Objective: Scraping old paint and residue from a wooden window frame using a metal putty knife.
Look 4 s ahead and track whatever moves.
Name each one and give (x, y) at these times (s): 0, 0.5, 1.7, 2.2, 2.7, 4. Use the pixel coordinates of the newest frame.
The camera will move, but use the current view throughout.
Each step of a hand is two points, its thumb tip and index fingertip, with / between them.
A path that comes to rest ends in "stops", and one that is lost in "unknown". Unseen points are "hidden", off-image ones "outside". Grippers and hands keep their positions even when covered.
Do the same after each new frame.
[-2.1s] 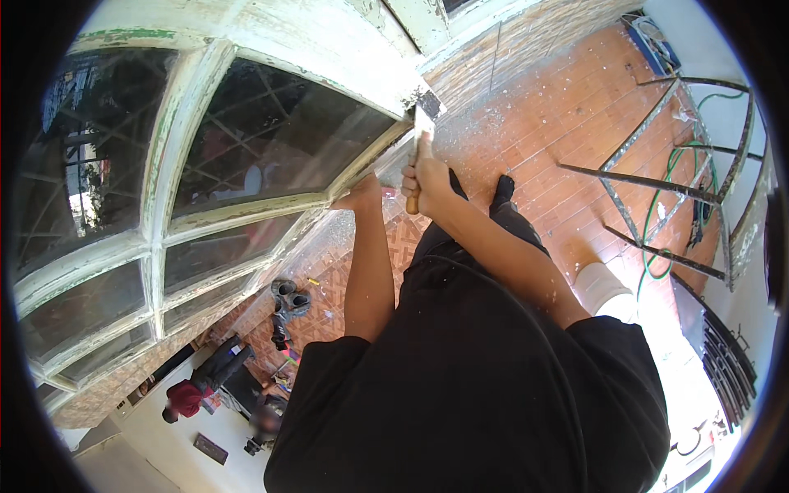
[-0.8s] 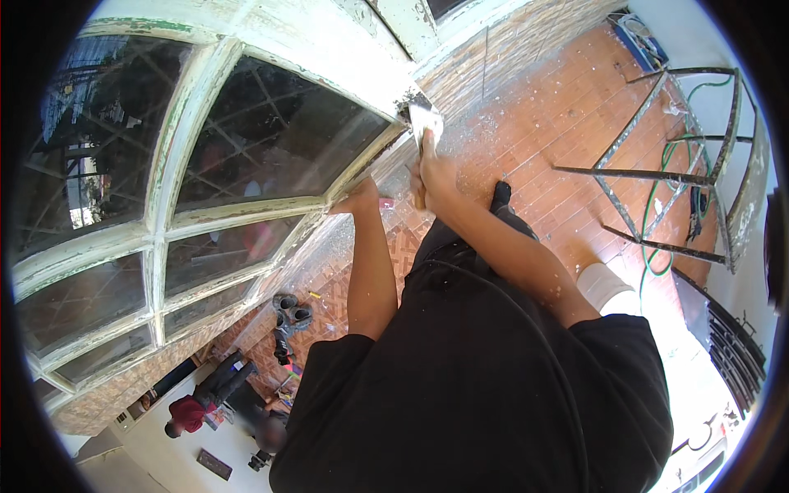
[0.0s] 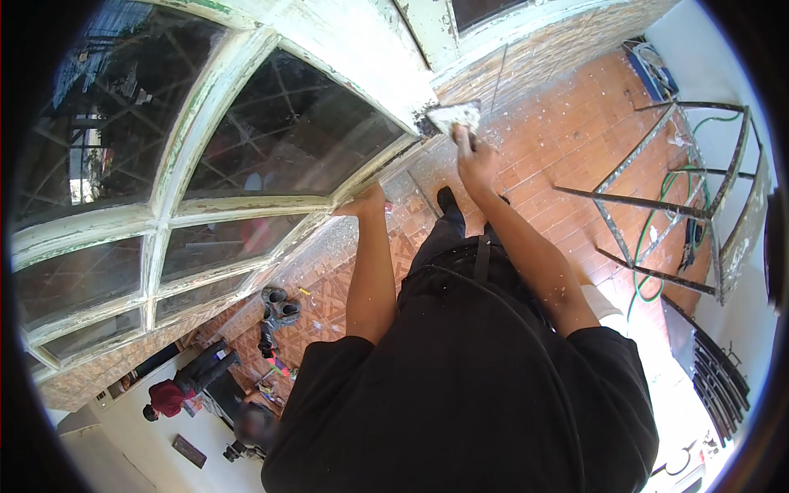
metal putty knife with wooden handle: (464, 133) (466, 118) (458, 117) (463, 103) (494, 128) (463, 140)
white wooden window sash with glass panes: (170, 197) (168, 207) (181, 190) (177, 200) (182, 191) (182, 185)
right hand: (456, 125)/(458, 137) (462, 122)/(482, 135) (457, 116)/(482, 112) (461, 110)/(482, 105) (481, 131)/(486, 131) (455, 132)/(453, 157)

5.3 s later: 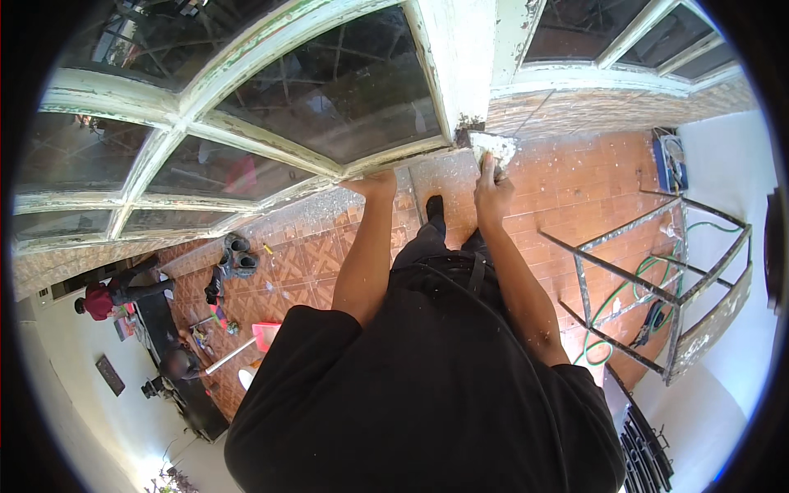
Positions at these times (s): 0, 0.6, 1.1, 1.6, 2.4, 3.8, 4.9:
metal putty knife with wooden handle: (493, 163) (479, 160) (450, 152) (434, 174) (492, 129) (461, 200) (426, 124)
white wooden window sash with glass panes: (200, 101) (196, 99) (205, 89) (189, 100) (203, 61) (203, 78) (151, 86)
left hand: (329, 171)/(349, 141) (324, 170)/(344, 142) (326, 161)/(345, 133) (325, 157)/(349, 130) (341, 159)/(382, 134) (365, 154)/(385, 135) (387, 127)/(406, 122)
right hand: (485, 151)/(475, 168) (477, 149)/(464, 175) (458, 141)/(442, 170) (459, 151)/(435, 172) (494, 122)/(478, 144) (461, 196)/(457, 212) (426, 123)/(432, 123)

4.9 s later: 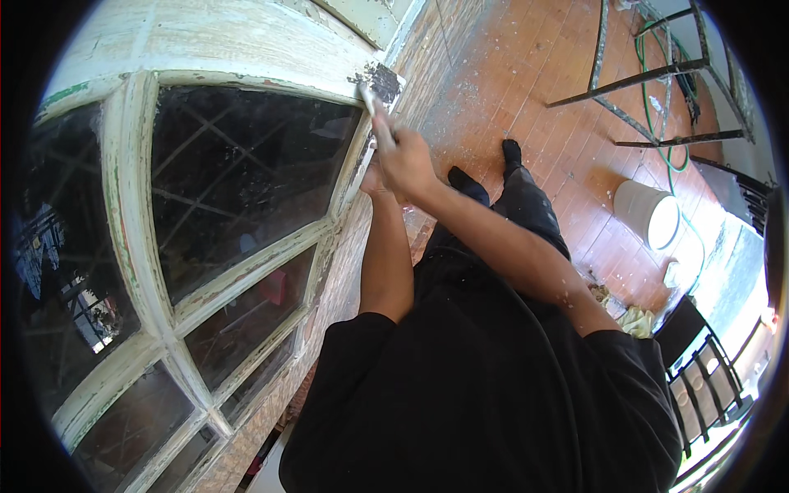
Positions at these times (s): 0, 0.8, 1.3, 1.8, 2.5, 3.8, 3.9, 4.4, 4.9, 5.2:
metal putty knife with wooden handle: (377, 121) (394, 102) (384, 122) (388, 110) (398, 114) (416, 92) (412, 97) (412, 88) (417, 91) (414, 85)
white wooden window sash with glass panes: (154, 308) (152, 300) (152, 288) (149, 284) (149, 290) (155, 308) (159, 311) (157, 304) (156, 306) (163, 312)
right hand: (375, 121)/(382, 114) (386, 111)/(389, 98) (380, 120)/(383, 114) (386, 120)/(388, 108) (391, 131)/(395, 106) (407, 106)/(414, 81) (401, 117)/(409, 91) (408, 107)/(416, 82) (409, 102)/(416, 93) (399, 83)/(423, 98)

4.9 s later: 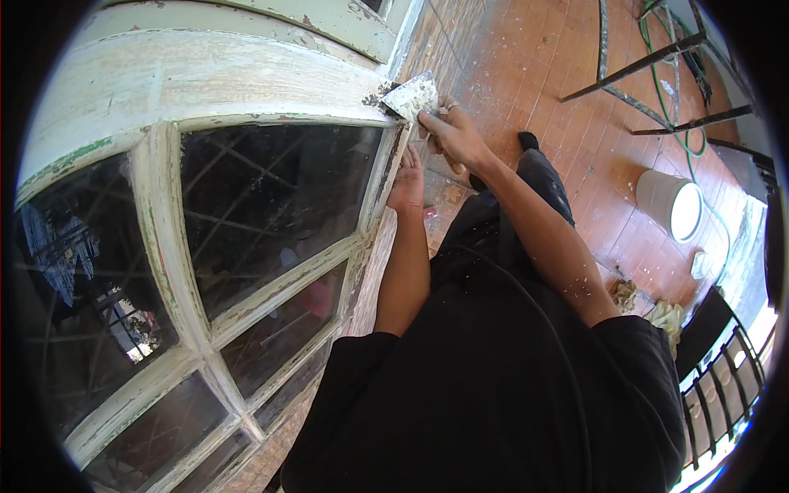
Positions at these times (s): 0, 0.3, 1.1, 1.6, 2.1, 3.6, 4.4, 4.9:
metal putty knife with wooden handle: (422, 106) (419, 100) (421, 94) (422, 95) (421, 98) (439, 111) (415, 95) (507, 78)
white wooden window sash with glass panes: (192, 327) (199, 332) (197, 333) (195, 330) (193, 325) (200, 317) (238, 284) (229, 248)
left hand: (373, 168)/(380, 146) (371, 175)/(379, 151) (372, 176)/(378, 153) (377, 173)/(381, 151) (379, 174)/(382, 153) (383, 170)/(390, 148) (380, 178)/(386, 151) (383, 199)/(385, 164)
right hand: (415, 119)/(422, 107) (403, 101)/(429, 111) (406, 93)/(425, 100) (407, 97)/(432, 111) (398, 106)/(423, 119) (419, 107)/(429, 124) (397, 67)/(392, 101) (487, 57)/(501, 79)

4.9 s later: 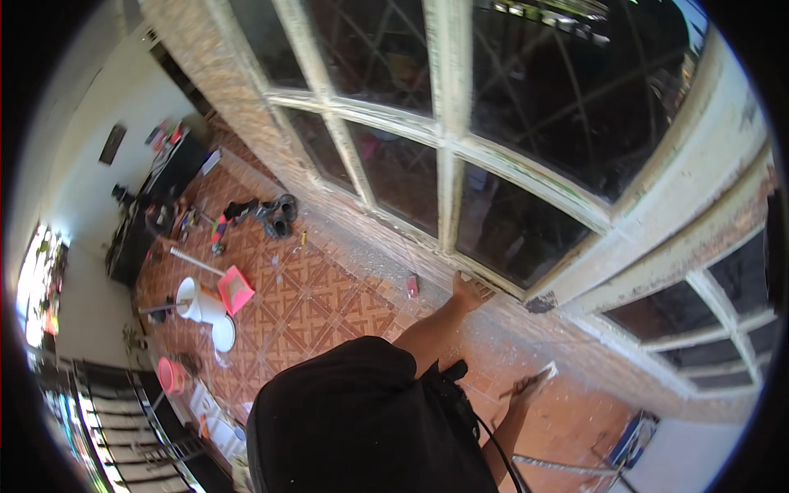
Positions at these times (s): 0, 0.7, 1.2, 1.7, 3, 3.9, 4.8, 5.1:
metal putty knife with wooden handle: (530, 382) (478, 362) (443, 347) (394, 264) (243, 23) (207, 79) (204, 72) (209, 65)
white wooden window sash with glass panes: (454, 123) (477, 113) (467, 61) (457, 48) (410, 66) (420, 2) (430, 10) (435, 20)
left hand: (454, 267)/(479, 274) (372, 227)/(400, 225) (275, 118)/(287, 110) (256, 86)/(267, 74) (247, 27)/(257, 27) (247, 29)/(258, 28) (258, 40)/(270, 28) (259, 44)/(271, 30)
right hand: (548, 371)/(530, 378) (496, 392)/(488, 402) (440, 342)/(438, 348) (390, 267)/(393, 271) (239, 23)/(239, 30) (186, 101)/(217, 64) (212, 60)/(210, 63) (216, 49)/(215, 54)

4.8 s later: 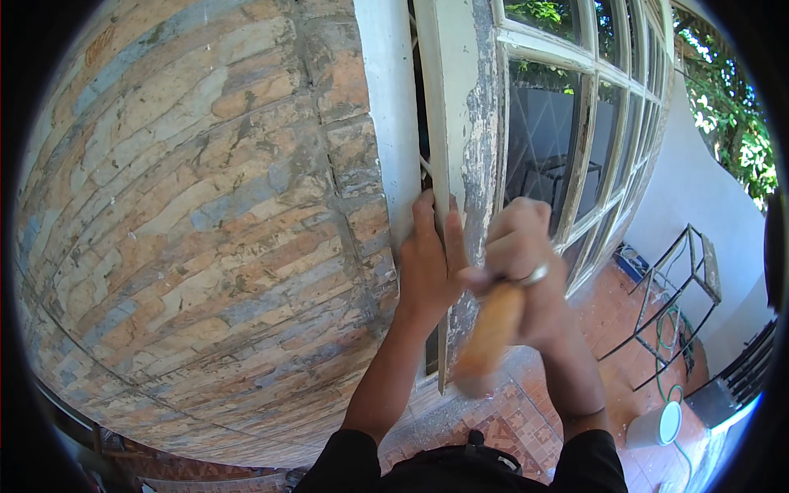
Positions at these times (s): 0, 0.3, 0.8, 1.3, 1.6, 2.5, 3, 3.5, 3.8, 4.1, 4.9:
metal putty knife with wooden handle: (499, 308) (393, 321) (419, 300) (452, 272) (436, 360) (459, 334) (419, 322) (473, 319) (489, 267) (522, 269) (536, 275)
white wooden window sash with glass panes: (573, 148) (574, 154) (583, 151) (589, 152) (577, 145) (577, 156) (575, 193) (578, 182) (573, 178) (571, 174) (533, 148)
left hand: (464, 212)/(435, 192) (464, 220)/(431, 196) (485, 194)/(450, 167) (475, 213)/(433, 179) (487, 261)/(446, 223) (480, 217)/(425, 187) (483, 218)/(430, 181) (483, 250)/(438, 206) (486, 253)/(457, 214) (486, 248)/(459, 212) (494, 256)/(468, 216)
right hand: (454, 280)/(493, 276) (349, 271)/(401, 277) (400, 225)/(442, 252) (392, 237)/(439, 263) (414, 263)/(464, 283) (408, 290)/(442, 285) (388, 257)/(431, 274) (413, 249)/(447, 253) (439, 222)/(486, 241) (462, 246)/(507, 253) (472, 253)/(514, 260)

